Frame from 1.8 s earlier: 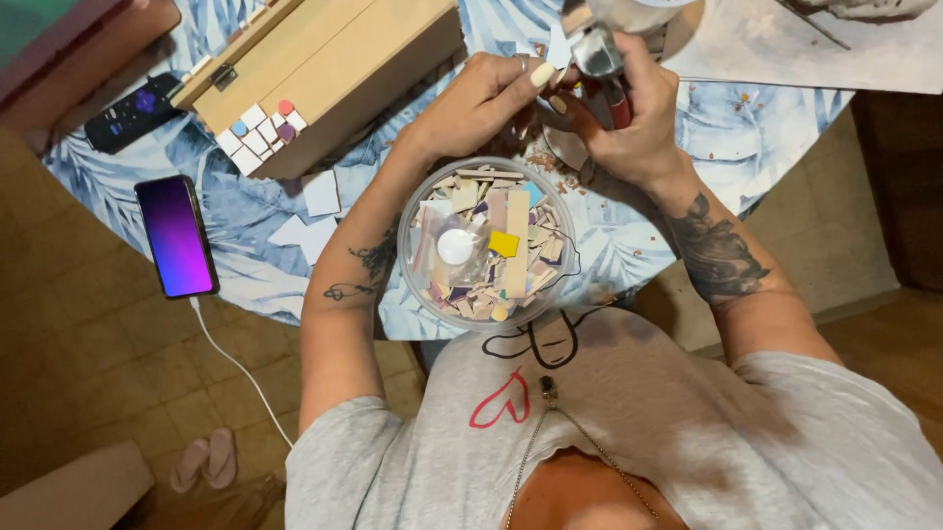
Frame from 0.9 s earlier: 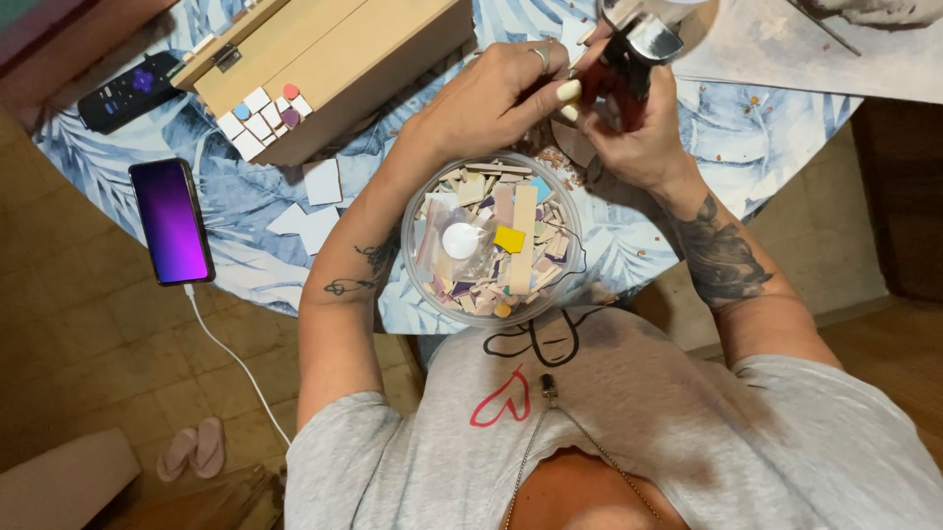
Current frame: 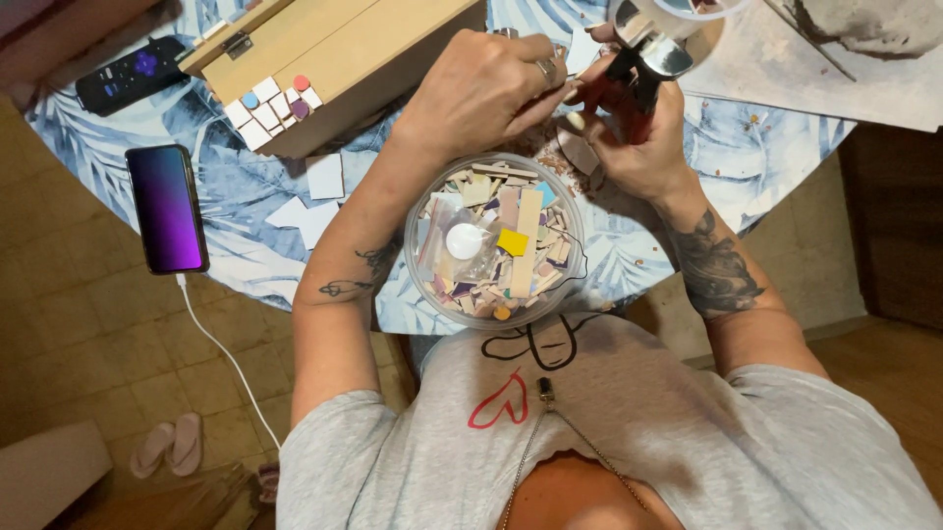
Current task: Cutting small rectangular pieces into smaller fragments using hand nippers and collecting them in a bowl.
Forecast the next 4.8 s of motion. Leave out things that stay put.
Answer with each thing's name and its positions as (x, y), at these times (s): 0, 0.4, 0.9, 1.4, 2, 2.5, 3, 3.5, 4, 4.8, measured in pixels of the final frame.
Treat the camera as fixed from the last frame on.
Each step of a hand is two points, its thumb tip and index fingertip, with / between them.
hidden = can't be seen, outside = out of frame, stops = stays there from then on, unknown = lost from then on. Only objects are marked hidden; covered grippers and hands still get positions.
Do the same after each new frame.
red-handled tile nippers: (642, 71) (608, 64) (592, 78) (594, 79) (595, 82) (592, 81) (594, 83) (601, 89) (590, 98) (591, 93)
small round yellow tile: hidden (548, 37) (552, 40) (555, 38) (553, 46) (554, 42) (556, 43) (558, 54) (540, 70) (543, 61)
left hand: (575, 89)/(541, 89) (541, 24)/(521, 53) (544, 21)/(520, 53) (550, 22)/(515, 61) (545, 32)/(520, 64) (547, 31)/(512, 67) (547, 34)/(510, 72) (551, 39)/(529, 65) (539, 55)/(521, 65) (536, 47)/(523, 62)
right hand: (577, 110)/(577, 82) (613, 107)/(616, 67) (595, 113)/(601, 62) (590, 108)/(600, 61) (596, 116)/(603, 59) (589, 108)/(598, 63) (590, 110)/(600, 62) (608, 117)/(604, 73) (598, 122)/(594, 66) (598, 125)/(597, 72)

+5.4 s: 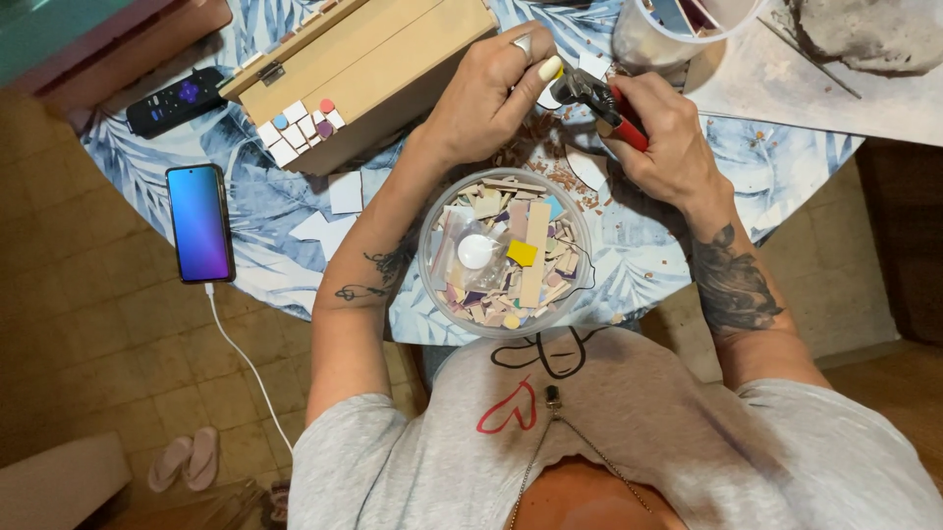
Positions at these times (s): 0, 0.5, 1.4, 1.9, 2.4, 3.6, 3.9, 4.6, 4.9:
small round yellow tile: (558, 72) (563, 77) (543, 95) (545, 94) (547, 93) (545, 96) (541, 99) (549, 85) (553, 78)
left hand: (553, 62)/(543, 77) (556, 66)/(538, 84) (537, 86)/(522, 89) (543, 90)/(521, 93) (544, 84)/(527, 92) (541, 84)/(519, 94) (542, 84)/(520, 94) (543, 87)/(529, 97) (546, 70)/(534, 85)
right hand: (609, 133)/(609, 82) (615, 135)/(607, 92) (604, 138)/(597, 91) (606, 142)/(600, 111) (609, 140)/(600, 104) (610, 144)/(596, 97) (610, 145)/(598, 96) stops

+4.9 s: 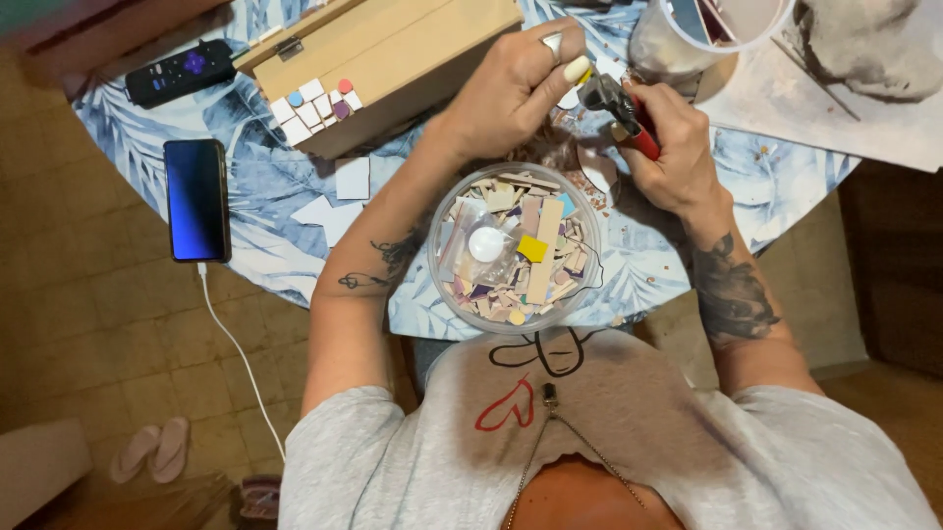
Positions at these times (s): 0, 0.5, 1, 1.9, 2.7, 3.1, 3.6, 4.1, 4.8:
red-handled tile nippers: (619, 106) (611, 102) (610, 101) (615, 96) (648, 81) (681, 90) (619, 76) (653, 49) (691, 59)
small round yellow tile: (585, 74) (581, 57) (581, 59) (575, 48) (558, 41) (570, 72) (573, 86) (585, 69) (583, 73)
left hand: (581, 64)/(563, 79) (572, 49)/(550, 71) (572, 51)/(542, 82) (568, 39)/(550, 73) (541, 49)/(578, 28) (560, 72)/(586, 50) (557, 81)/(592, 59) (582, 73)/(611, 68) (577, 83)/(601, 62)
right hand: (625, 135)/(620, 102) (603, 131)/(613, 86) (602, 134)/(612, 95) (609, 135)/(616, 92) (622, 113)/(626, 91) (613, 111)/(636, 84) (553, 107)/(589, 64) (590, 78)/(611, 51) (624, 85)/(640, 58)

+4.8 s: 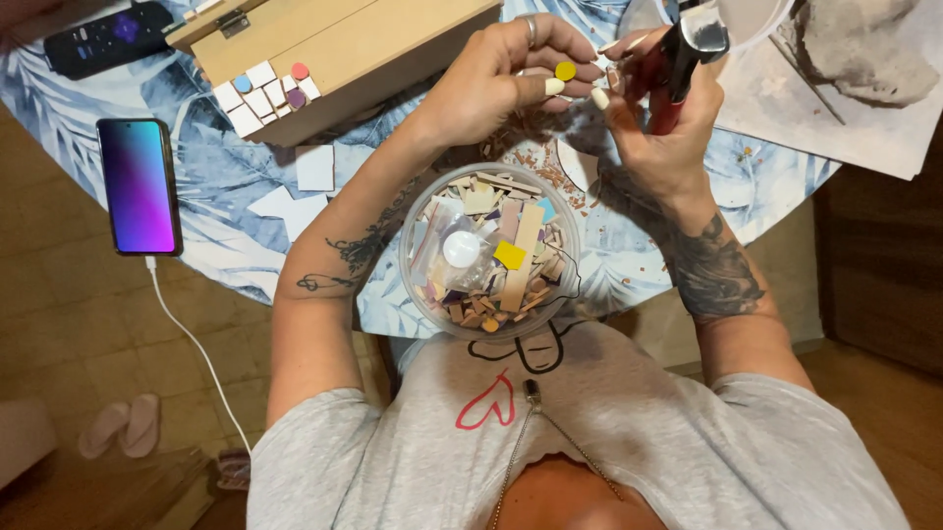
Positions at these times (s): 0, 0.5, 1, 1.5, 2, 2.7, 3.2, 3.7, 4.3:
red-handled tile nippers: (684, 65) (612, 99) (640, 88) (614, 74) (590, 79) (593, 83) (595, 85) (596, 87) (588, 92)
small round yellow tile: (566, 71) (572, 92) (587, 80) (541, 32) (538, 40) (548, 48) (552, 55) (548, 62) (539, 69)
left hand: (560, 81)/(587, 59) (559, 103)/(582, 83) (580, 76)/(595, 88) (537, 19)/(517, 58) (534, 26)/(512, 45) (541, 34)/(526, 49) (547, 42)/(534, 58) (545, 51)/(530, 61) (537, 52)/(520, 62)
right hand: (610, 87)/(629, 60) (570, 113)/(604, 69) (582, 93)/(629, 57) (617, 114)/(612, 77) (585, 115)/(599, 73) (582, 119)/(599, 65) (586, 117)/(600, 75) (599, 111)/(598, 68) (585, 114)/(590, 70)

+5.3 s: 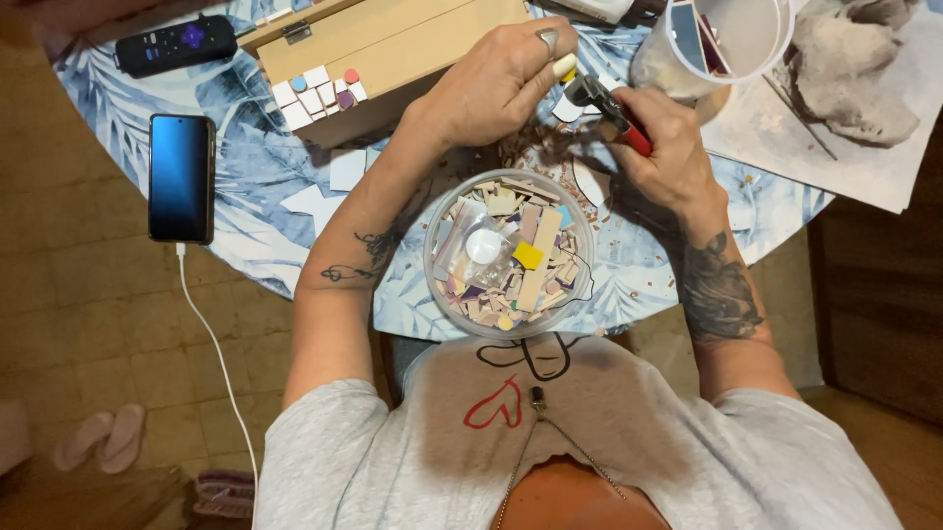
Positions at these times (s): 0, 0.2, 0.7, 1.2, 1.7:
red-handled tile nippers: (607, 109) (617, 95) (704, 89) (699, 98) (691, 104)
small round yellow tile: (569, 75) (572, 52) (612, 88) (620, 101) (619, 106)
left hand: (568, 66)/(557, 72) (570, 40)/(555, 65) (608, 84)/(605, 113) (591, 104)/(619, 118) (590, 107)/(622, 120)
right hand: (610, 134)/(611, 96) (613, 127)/(620, 84) (613, 113)/(657, 78) (620, 110)/(652, 83) (623, 116)/(653, 83)

